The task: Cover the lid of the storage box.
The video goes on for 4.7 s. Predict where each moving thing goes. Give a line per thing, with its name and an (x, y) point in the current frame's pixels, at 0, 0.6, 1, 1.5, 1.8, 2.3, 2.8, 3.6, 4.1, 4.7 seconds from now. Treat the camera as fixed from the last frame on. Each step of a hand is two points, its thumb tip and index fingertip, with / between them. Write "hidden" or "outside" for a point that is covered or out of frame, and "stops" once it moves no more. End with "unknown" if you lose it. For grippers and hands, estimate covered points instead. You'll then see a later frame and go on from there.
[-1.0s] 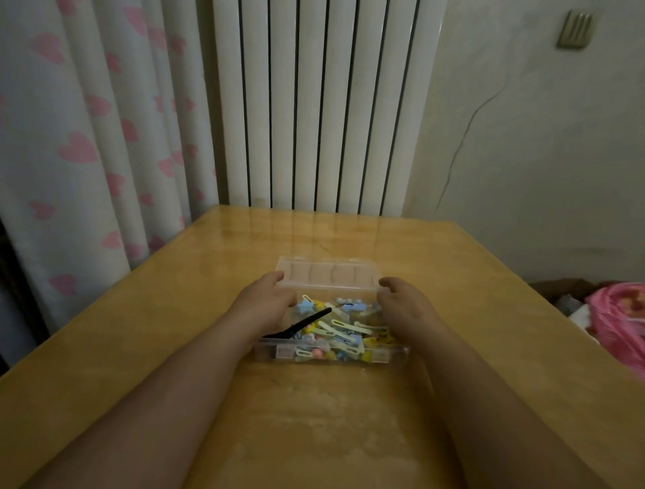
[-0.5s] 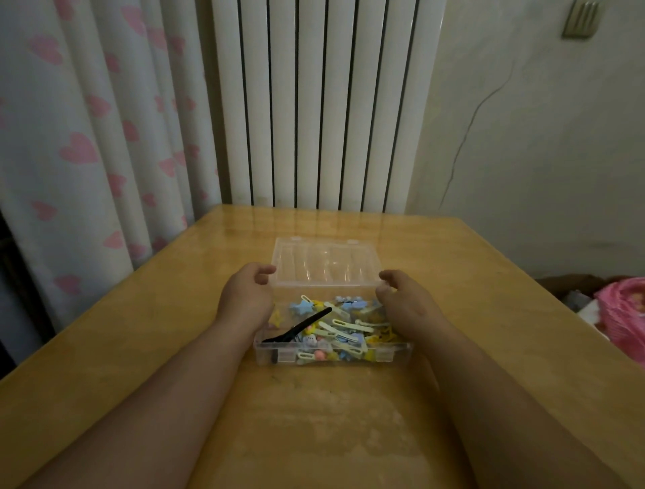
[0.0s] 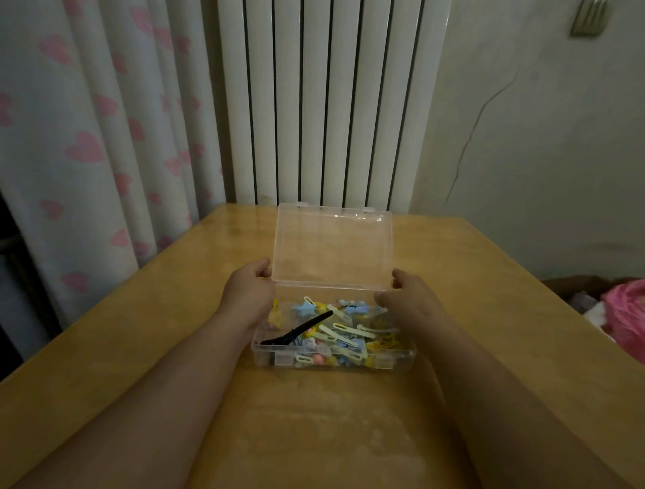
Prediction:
clear plastic storage box of hair clips: (333, 325) (333, 322) (335, 319) (334, 318) (335, 318) (334, 316) (334, 317) (314, 301) (274, 270) (258, 259)
left hand: (267, 278)/(279, 255) (273, 243)/(273, 244) (249, 243)/(280, 258) (281, 296)/(294, 278) (294, 304)/(306, 284) (312, 309)/(308, 285) (297, 317)/(301, 287) (283, 329)/(283, 283) (238, 280)/(235, 261) (211, 283)/(207, 245)
right hand: (381, 291)/(388, 274) (384, 266)/(397, 243) (409, 255)/(388, 270) (384, 292)/(383, 277) (372, 314)/(372, 284) (366, 310)/(372, 282) (374, 337)/(368, 291) (349, 322)/(357, 292) (302, 282)/(313, 267) (283, 268)/(293, 256)

